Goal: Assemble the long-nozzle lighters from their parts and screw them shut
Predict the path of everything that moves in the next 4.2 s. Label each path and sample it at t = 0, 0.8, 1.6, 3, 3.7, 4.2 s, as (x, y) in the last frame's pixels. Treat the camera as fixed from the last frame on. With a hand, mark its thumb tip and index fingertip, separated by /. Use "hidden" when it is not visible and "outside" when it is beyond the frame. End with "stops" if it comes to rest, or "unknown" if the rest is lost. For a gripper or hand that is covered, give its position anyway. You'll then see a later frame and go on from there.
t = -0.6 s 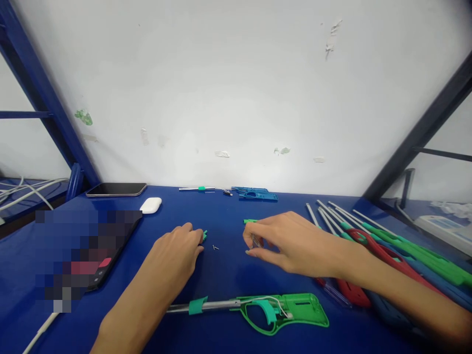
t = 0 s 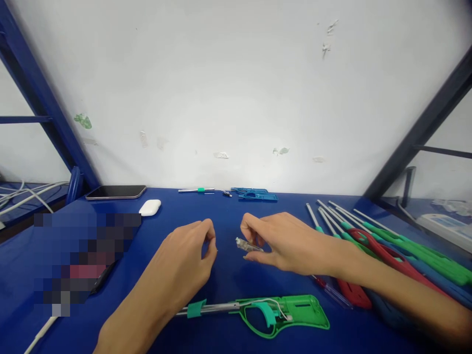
green long-nozzle lighter body: (257, 313) (257, 313) (257, 313) (274, 314) stops
clear plastic fuel tank: (249, 246) (257, 237) (251, 240) (307, 306) (303, 311) (302, 310)
left hand: (208, 239)/(210, 250) (240, 234)/(244, 233) (241, 236)/(216, 257) (262, 311)/(274, 310) (261, 310)/(273, 310) (259, 311)/(272, 306)
right hand: (248, 258)/(251, 244) (253, 243)/(259, 237) (260, 227)/(254, 242) (296, 302)/(294, 314) (298, 299)/(289, 312) (300, 287)/(285, 304)

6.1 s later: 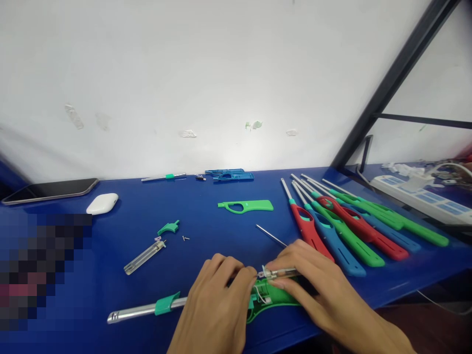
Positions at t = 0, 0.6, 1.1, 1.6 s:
clear plastic fuel tank: (280, 272) (271, 276) stops
left hand: (233, 282)/(254, 285) (241, 292)/(257, 291) (237, 295)/(258, 295) (241, 283)/(257, 288)

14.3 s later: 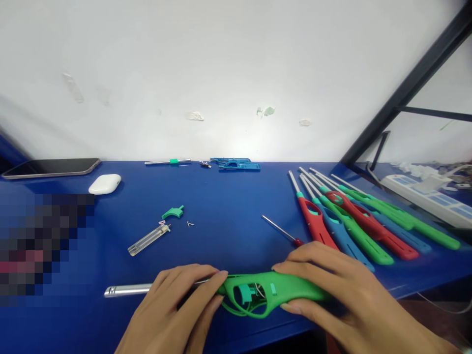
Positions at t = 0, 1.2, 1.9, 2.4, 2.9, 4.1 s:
green long-nozzle lighter body: (245, 296) (239, 294) (238, 296) (239, 297) (240, 287) (239, 293)
green lighter cover half: (273, 289) (261, 290) (256, 287) (254, 292) (262, 279) (258, 290)
left hand: (214, 299)/(226, 278) (193, 295)/(217, 277) (209, 291)/(220, 280) (213, 293)/(227, 286) unknown
right hand: (287, 301)/(274, 274) (272, 303)/(257, 275) (262, 296)/(252, 282) (263, 305)/(254, 285) (264, 293)/(258, 270) (273, 303)/(260, 284)

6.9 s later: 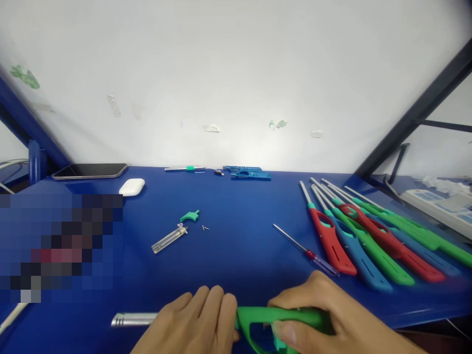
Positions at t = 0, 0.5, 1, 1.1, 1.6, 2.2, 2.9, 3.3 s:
green long-nozzle lighter body: (258, 321) (256, 311) (254, 301) (244, 289) (251, 301) (255, 300) (248, 286) (239, 290)
green lighter cover half: (274, 317) (275, 308) (277, 299) (268, 287) (269, 300) (267, 299) (262, 285) (261, 286)

